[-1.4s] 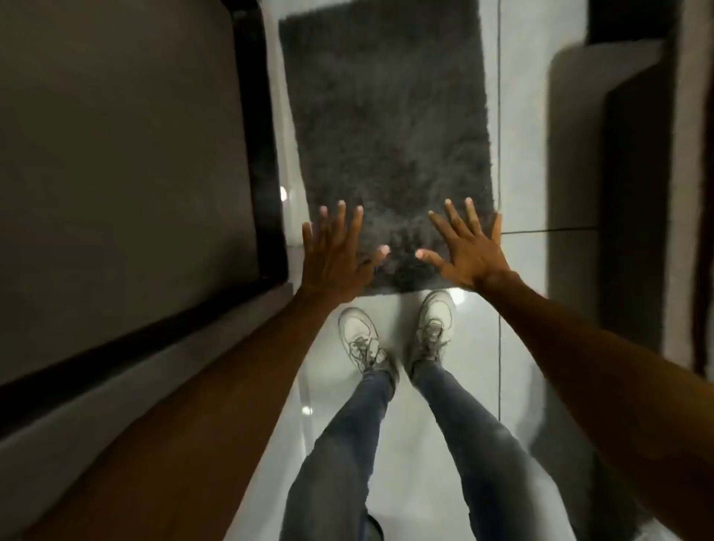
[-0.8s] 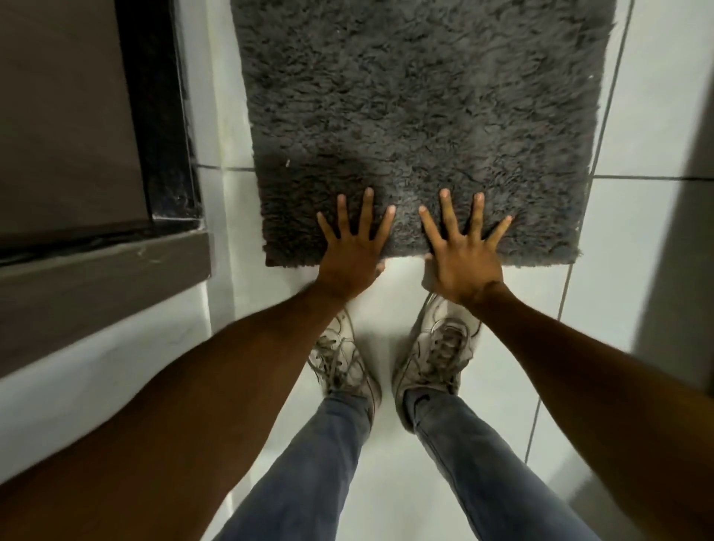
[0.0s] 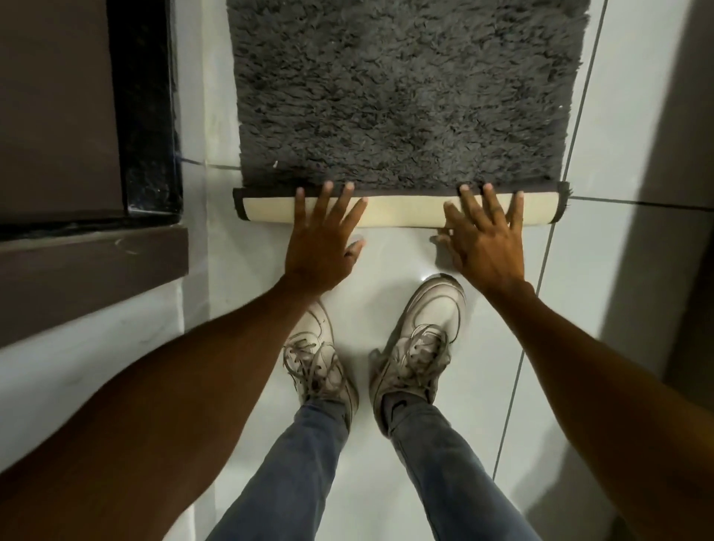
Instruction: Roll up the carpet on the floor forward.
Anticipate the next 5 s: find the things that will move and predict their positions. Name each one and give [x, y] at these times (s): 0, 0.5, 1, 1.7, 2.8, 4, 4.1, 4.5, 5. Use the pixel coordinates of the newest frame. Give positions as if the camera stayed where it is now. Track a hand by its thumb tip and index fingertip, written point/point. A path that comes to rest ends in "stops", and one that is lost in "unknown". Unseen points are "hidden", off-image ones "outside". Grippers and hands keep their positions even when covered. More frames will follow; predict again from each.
gray shaggy carpet with cream backing: [404, 112] [409, 108] [406, 105] [413, 97] [417, 92] [429, 96] [428, 122] [432, 127] [434, 118]
left hand: [356, 239]/[359, 201] [334, 218]/[350, 187] [387, 217]/[378, 168] [375, 222]/[378, 187] [379, 226]/[381, 182] [390, 225]/[398, 172] [390, 256]/[398, 204] [415, 210]/[401, 161] [407, 208]/[405, 136]
right hand: [445, 234]/[450, 211] [479, 224]/[468, 202] [429, 222]/[458, 178] [461, 223]/[454, 195] [433, 217]/[448, 192] [425, 227]/[441, 187] [423, 258]/[437, 220] [438, 201]/[455, 176] [429, 205]/[449, 139]

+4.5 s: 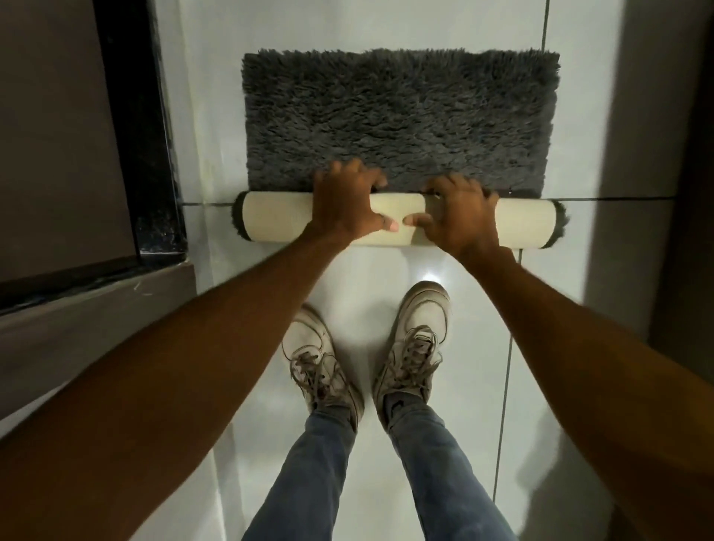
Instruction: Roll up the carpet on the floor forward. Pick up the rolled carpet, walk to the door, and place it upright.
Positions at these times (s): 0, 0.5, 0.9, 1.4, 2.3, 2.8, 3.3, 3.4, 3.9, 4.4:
gray shaggy carpet with cream backing: [399, 154] [401, 144] [404, 217] [405, 212] [417, 166] [466, 66] hidden hidden hidden hidden
left hand: [393, 227]/[376, 184] [387, 225]/[378, 162] [396, 284]/[386, 227] [382, 291]/[391, 220] [401, 196]/[411, 130] [406, 134]/[394, 68] unknown
right hand: [412, 217]/[426, 193] [407, 220]/[418, 161] [410, 279]/[417, 229] [401, 292]/[422, 216] [428, 157]/[468, 119] [466, 76]/[495, 87] unknown

